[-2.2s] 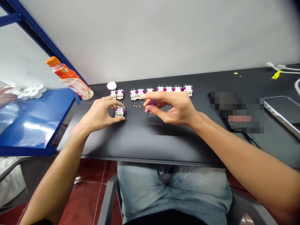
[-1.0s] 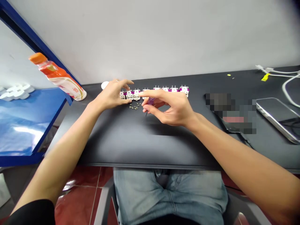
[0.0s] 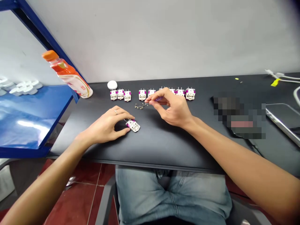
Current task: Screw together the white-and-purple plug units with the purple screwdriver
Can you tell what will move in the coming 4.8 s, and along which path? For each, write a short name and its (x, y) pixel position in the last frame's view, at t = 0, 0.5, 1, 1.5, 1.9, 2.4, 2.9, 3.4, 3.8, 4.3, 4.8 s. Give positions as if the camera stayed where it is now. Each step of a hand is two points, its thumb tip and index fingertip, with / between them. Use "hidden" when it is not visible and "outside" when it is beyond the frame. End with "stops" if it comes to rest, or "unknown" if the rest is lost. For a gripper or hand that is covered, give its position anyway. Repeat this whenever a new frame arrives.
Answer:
purple screwdriver: (157, 99) (159, 96) (161, 97) (162, 97) (158, 99) (152, 105) (151, 104) (151, 105) (151, 106) (148, 109) (151, 113)
white-and-purple plug unit: (133, 126) (145, 128) stops
left hand: (129, 128)/(135, 120) (143, 118)/(140, 109) (145, 111)/(145, 111) (144, 112)/(145, 112) (148, 120)/(148, 121) (148, 125)/(148, 127) (147, 125)/(146, 128) (146, 126)/(146, 128) (146, 126)/(146, 128) (145, 127)/(144, 128) (141, 134)/(139, 128)
right hand: (151, 103)/(151, 102) (153, 100)/(153, 95) (155, 100)/(153, 94) (156, 100)/(156, 93) (153, 108)/(143, 90) (148, 114)/(138, 100) (147, 112)/(139, 98) (146, 114)/(139, 100) (147, 114)/(139, 99) (146, 116)/(136, 101) (145, 116)/(136, 109)

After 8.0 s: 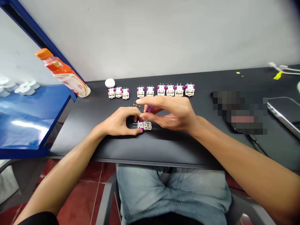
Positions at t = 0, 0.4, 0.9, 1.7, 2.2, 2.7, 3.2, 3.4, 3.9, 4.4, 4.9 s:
purple screwdriver: (150, 110) (147, 107) (146, 109) (147, 109) (148, 110) (149, 113) (151, 110) (164, 89) (158, 93) stops
left hand: (142, 130)/(141, 124) (142, 130)/(140, 124) (142, 130)/(140, 125) (143, 130)/(140, 124) (142, 130)/(140, 124) (142, 130)/(139, 124) (143, 130)/(140, 123) (144, 128)/(142, 119) (138, 109)/(137, 108) (143, 112)/(143, 108) (142, 112)/(141, 115)
right hand: (145, 113)/(132, 101) (145, 115)/(131, 100) (144, 116)/(132, 102) (145, 116)/(130, 103) (145, 115)/(131, 102) (143, 115)/(132, 109) (146, 114)/(138, 106) (155, 92)/(156, 87) (152, 95)/(152, 93) (153, 98)/(153, 93) (151, 97)/(151, 89)

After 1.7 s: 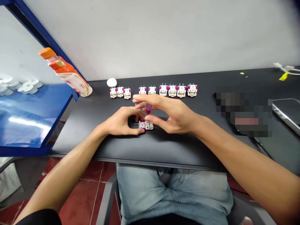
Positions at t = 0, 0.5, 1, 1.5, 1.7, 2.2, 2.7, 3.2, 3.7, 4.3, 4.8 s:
purple screwdriver: (149, 109) (150, 110) (151, 114) (153, 110) (166, 89) (160, 93) (163, 96) (162, 94) (153, 100) (149, 108) (149, 109)
left hand: (144, 130)/(141, 124) (144, 130)/(141, 124) (144, 130)/(141, 124) (144, 130)/(141, 123) (145, 128)/(143, 119) (140, 109)/(138, 107) (145, 112)/(144, 108) (143, 112)/(142, 115) (149, 123)/(146, 125) stops
right hand: (147, 116)/(132, 103) (147, 115)/(133, 102) (145, 115)/(134, 108) (147, 115)/(140, 106) (157, 92)/(159, 87) (153, 95)/(154, 93) (155, 98)/(155, 93) (154, 97)/(153, 89) (151, 109)/(135, 87) (150, 113)/(134, 104) (147, 115)/(136, 106)

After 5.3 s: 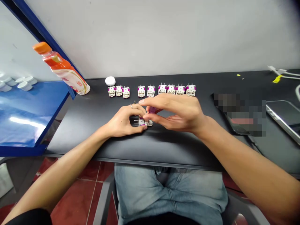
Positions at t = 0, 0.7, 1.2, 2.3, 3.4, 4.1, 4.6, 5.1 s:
purple screwdriver: (152, 111) (151, 111) (150, 109) hidden (147, 119) hidden hidden hidden
right hand: (147, 114)/(136, 107) (146, 116)/(139, 108) (152, 112)/(138, 111) (155, 111)/(154, 118) (153, 110)/(154, 116) (149, 112)/(150, 117) unknown

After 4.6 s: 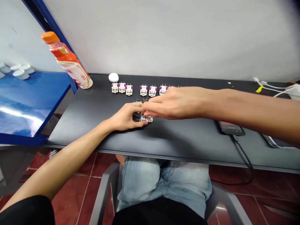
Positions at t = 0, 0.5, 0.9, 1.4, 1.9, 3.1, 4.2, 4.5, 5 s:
purple screwdriver: hidden hidden (150, 116) (153, 109) (158, 105) (159, 105) (158, 109) (154, 110) hidden
left hand: (147, 122)/(149, 119) (148, 122)/(149, 119) (148, 122)/(149, 119) (149, 122)/(150, 118) (149, 120)/(148, 113) (149, 120)/(147, 116) (149, 120)/(145, 116) stops

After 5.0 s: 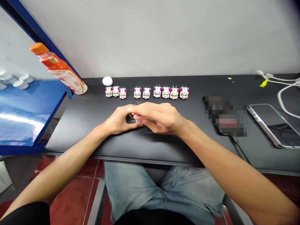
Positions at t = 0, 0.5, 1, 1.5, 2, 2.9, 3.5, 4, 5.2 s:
right hand: (140, 116)/(127, 111) (141, 118)/(126, 112) (140, 116)/(129, 112) (141, 115)/(129, 112) (142, 114)/(127, 106) (141, 116)/(127, 110) (141, 116)/(124, 108) (142, 116)/(126, 109) (144, 110)/(129, 100)

